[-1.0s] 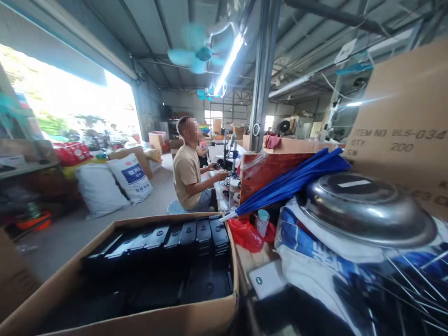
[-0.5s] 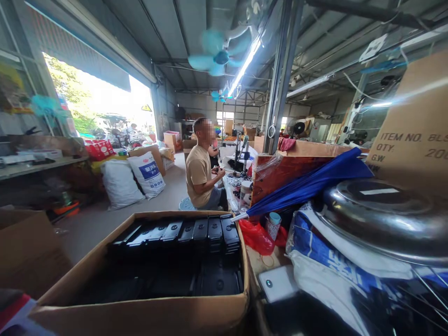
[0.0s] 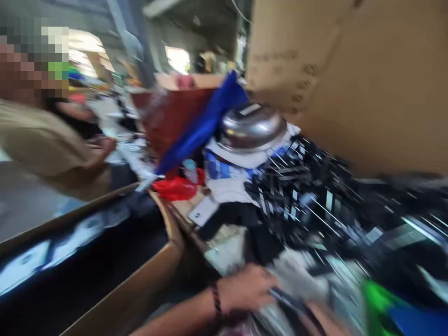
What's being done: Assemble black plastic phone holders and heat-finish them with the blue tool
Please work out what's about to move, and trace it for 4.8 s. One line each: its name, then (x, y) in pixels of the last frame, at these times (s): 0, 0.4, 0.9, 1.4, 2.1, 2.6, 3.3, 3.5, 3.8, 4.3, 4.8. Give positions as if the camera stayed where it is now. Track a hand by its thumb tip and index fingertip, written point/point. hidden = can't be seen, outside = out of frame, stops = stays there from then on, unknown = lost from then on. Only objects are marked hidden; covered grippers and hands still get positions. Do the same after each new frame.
black plastic phone holder: (293, 304) (290, 304) (301, 303) (296, 311) (298, 312) (295, 299) (279, 307) (278, 310) (275, 308) (277, 306) (279, 303)
left hand: (282, 305)/(284, 304) (283, 301)/(278, 304) (295, 304)/(293, 296) (296, 301)/(292, 307) (298, 295)/(303, 297) (291, 301)/(298, 302) (276, 308)/(283, 308) (274, 310)/(277, 312) (271, 307)/(276, 312) (271, 302)/(270, 314) (275, 301)/(276, 310)

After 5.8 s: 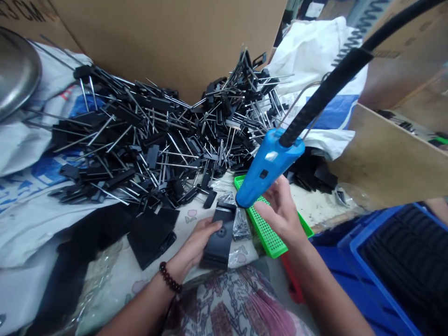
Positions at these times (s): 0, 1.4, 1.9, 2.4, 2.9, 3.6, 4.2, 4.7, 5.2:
black plastic phone holder: (220, 234) (229, 231) stops
blue electric screwdriver: (266, 168) (297, 188) (303, 187) (292, 187) (286, 187) (280, 186) (309, 179) (290, 192) (290, 194)
left hand: (226, 222)/(227, 224) (235, 220)/(234, 221) (234, 220)/(233, 221) (234, 220)/(233, 221) (233, 220)/(232, 224) (233, 219)/(231, 223) (231, 222)/(228, 225) (232, 222)/(225, 228) (230, 219)/(224, 229)
right hand: (255, 201)/(264, 172) (269, 198)/(274, 188) (273, 197)/(282, 183) (257, 199)/(266, 178) (253, 199)/(262, 180) (248, 201)/(251, 183) (272, 198)/(278, 176) (266, 202)/(266, 200) (266, 204)/(270, 191)

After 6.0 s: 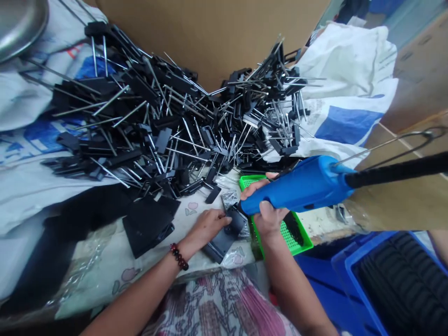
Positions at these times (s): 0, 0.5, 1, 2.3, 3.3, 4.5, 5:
black plastic phone holder: (224, 234) (224, 236) (224, 235) (232, 220) stops
blue electric screwdriver: (293, 193) (284, 185) (280, 189) (303, 196) (306, 201) (313, 218) (310, 217)
left hand: (231, 218)/(221, 227) (230, 218)/(221, 227) (230, 218)/(221, 226) (236, 216)/(223, 216) (236, 213)/(225, 214) stops

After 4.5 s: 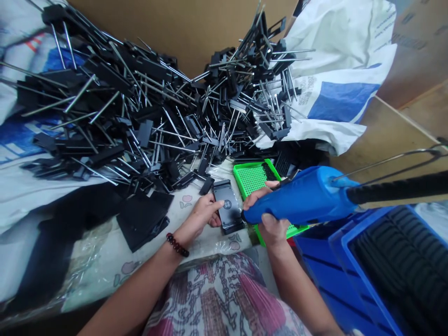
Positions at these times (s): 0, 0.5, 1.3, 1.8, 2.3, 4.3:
blue electric screwdriver: (300, 198) (297, 198) (331, 183) (293, 176) (295, 180) (280, 196)
right hand: (261, 214)/(264, 184) (258, 214)/(255, 189) (279, 202)/(282, 171) (267, 188)/(264, 187) (266, 189)/(269, 182) (245, 216)/(243, 194)

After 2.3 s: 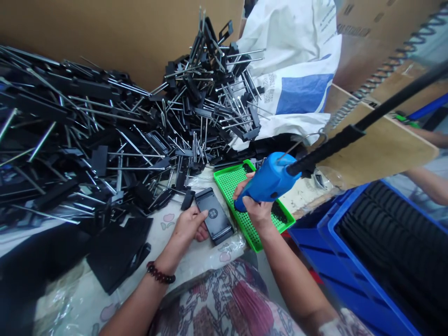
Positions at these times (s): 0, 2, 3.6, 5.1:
blue electric screwdriver: (267, 181) (247, 207) (235, 212) (264, 217)
left hand: (212, 210)/(203, 218) (209, 210)/(201, 215) (209, 211)/(202, 215) (211, 233)/(217, 236)
right hand: (241, 196)/(244, 187) (216, 235)/(214, 208) (208, 241)/(209, 204) (232, 247)/(229, 201)

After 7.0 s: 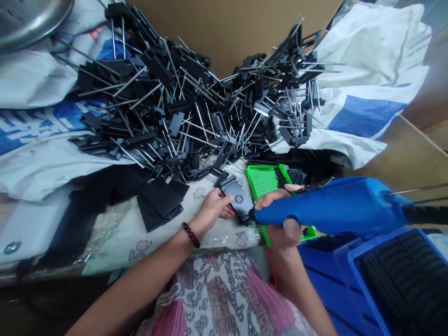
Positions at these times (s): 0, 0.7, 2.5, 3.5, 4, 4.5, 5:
black plastic phone holder: (238, 200) (238, 199) hidden (223, 214) (202, 216) (204, 208) (212, 211)
blue electric screwdriver: (328, 207) (312, 206) (333, 145) stops
right hand: (287, 218)/(288, 188) (277, 219)/(281, 191) unknown

